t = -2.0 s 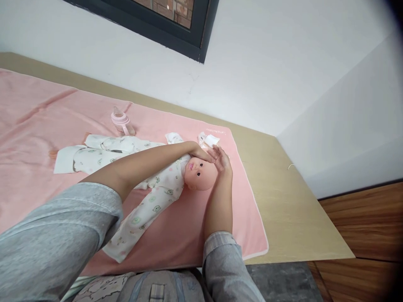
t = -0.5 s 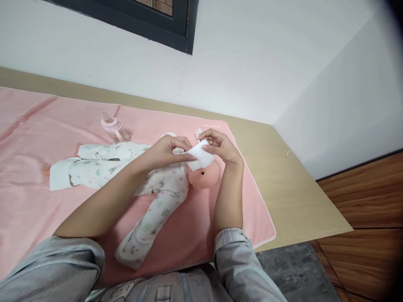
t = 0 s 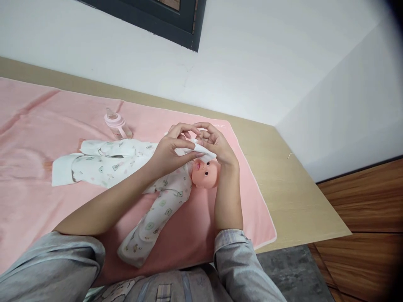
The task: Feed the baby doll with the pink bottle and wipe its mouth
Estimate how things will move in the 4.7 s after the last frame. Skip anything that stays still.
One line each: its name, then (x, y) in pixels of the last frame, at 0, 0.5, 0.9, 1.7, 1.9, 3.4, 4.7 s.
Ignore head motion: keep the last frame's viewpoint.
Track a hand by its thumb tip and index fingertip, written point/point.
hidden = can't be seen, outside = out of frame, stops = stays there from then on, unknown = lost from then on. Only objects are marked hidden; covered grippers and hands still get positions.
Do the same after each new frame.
white folded wipe: (198, 151) (190, 152) (189, 168) (192, 170) (192, 170) (194, 161) (199, 162)
left hand: (207, 155)/(201, 153) (196, 150)/(194, 150) (192, 166)/(193, 169) (194, 168)/(194, 170) (194, 168)/(195, 169) (194, 161)/(198, 162) (198, 163)/(202, 166)
right hand: (198, 143)/(194, 127) (210, 139)/(207, 128) (214, 143)/(211, 142) (210, 144)/(209, 144) stops

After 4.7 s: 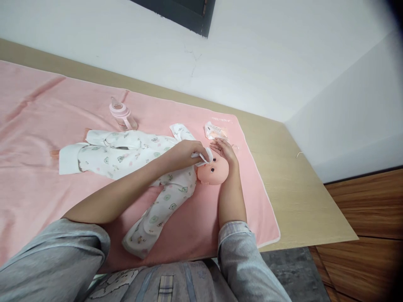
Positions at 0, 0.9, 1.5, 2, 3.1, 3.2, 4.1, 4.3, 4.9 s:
white folded wipe: (205, 157) (205, 159) (203, 161) (198, 159) (206, 152) (206, 152) (207, 155) (207, 154) (192, 133)
left hand: (205, 159)/(208, 162) (203, 162)/(209, 164) (201, 163)/(205, 165) (195, 159)/(201, 162) (200, 153)/(206, 157) (200, 153)/(206, 157) (199, 157)/(207, 161) (200, 156)/(207, 160) (193, 138)/(198, 139)

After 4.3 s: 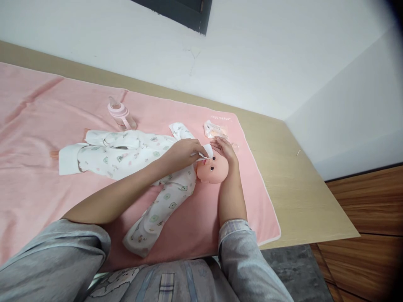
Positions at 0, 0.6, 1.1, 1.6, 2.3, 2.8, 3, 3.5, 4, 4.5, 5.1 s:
white folded wipe: (206, 153) (191, 132) (185, 131) (229, 138) (217, 130) (217, 130) (217, 130) (217, 130) (217, 130) (217, 130) hidden
pink baby bottle: (121, 114) (121, 114) (121, 114) (121, 114) (121, 114) (121, 114) (121, 114) (121, 114) (119, 112) (156, 104) (187, 129)
clear bottle cap: (236, 147) (236, 147) (236, 147) (236, 147) (236, 147) (236, 147) (236, 147) (233, 144) (236, 144) (248, 110) hidden
left hand: (199, 155)/(206, 159) (192, 136)/(197, 137) (186, 131)/(190, 131) (139, 95)/(143, 87) (100, 83)/(99, 74) (124, 116)/(96, 88) (129, 124)/(117, 105) (120, 126)/(116, 103) (124, 119)/(116, 102) (160, 116)/(152, 82) (192, 142)/(188, 106)
right hand: (216, 138)/(216, 138) (219, 131)/(217, 131) (196, 134)/(191, 139) (235, 132)/(233, 130) (223, 130)/(226, 124) (241, 140)/(241, 135) (232, 143)/(240, 137) (232, 149)/(241, 140) (233, 146)/(246, 141) (245, 116)/(262, 101) (193, 128)/(213, 90)

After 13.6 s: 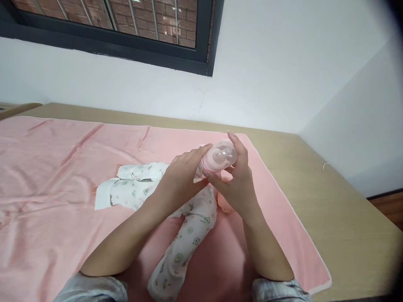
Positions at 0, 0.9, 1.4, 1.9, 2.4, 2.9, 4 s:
pink baby bottle: (208, 164) (157, 144) (148, 150) (149, 152) (150, 156) stops
clear bottle cap: (224, 154) (262, 160) (249, 165) stops
left hand: (209, 173)/(215, 149) (161, 151)/(157, 134) (154, 155)/(145, 144) unknown
right hand: (206, 173)/(230, 132) (252, 160)/(263, 154) (245, 165)/(254, 159) (251, 161)/(256, 159) (259, 162)/(257, 158) (246, 161)/(242, 158) (201, 176)/(199, 165)

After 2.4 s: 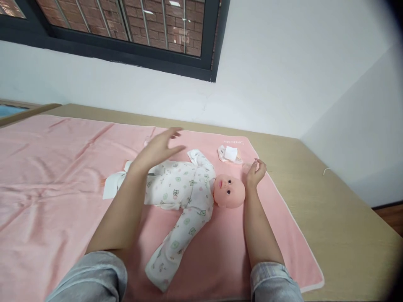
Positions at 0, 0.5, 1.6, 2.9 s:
baby doll in white pajamas: (176, 185) (183, 194) (187, 196) (177, 187)
left hand: (184, 147)/(182, 131) (239, 178)/(236, 180) (243, 171)/(232, 179) (208, 149)/(219, 146)
right hand: (257, 163)/(255, 160) (243, 162)/(240, 159) (200, 174)/(198, 163) (198, 190)/(198, 183)

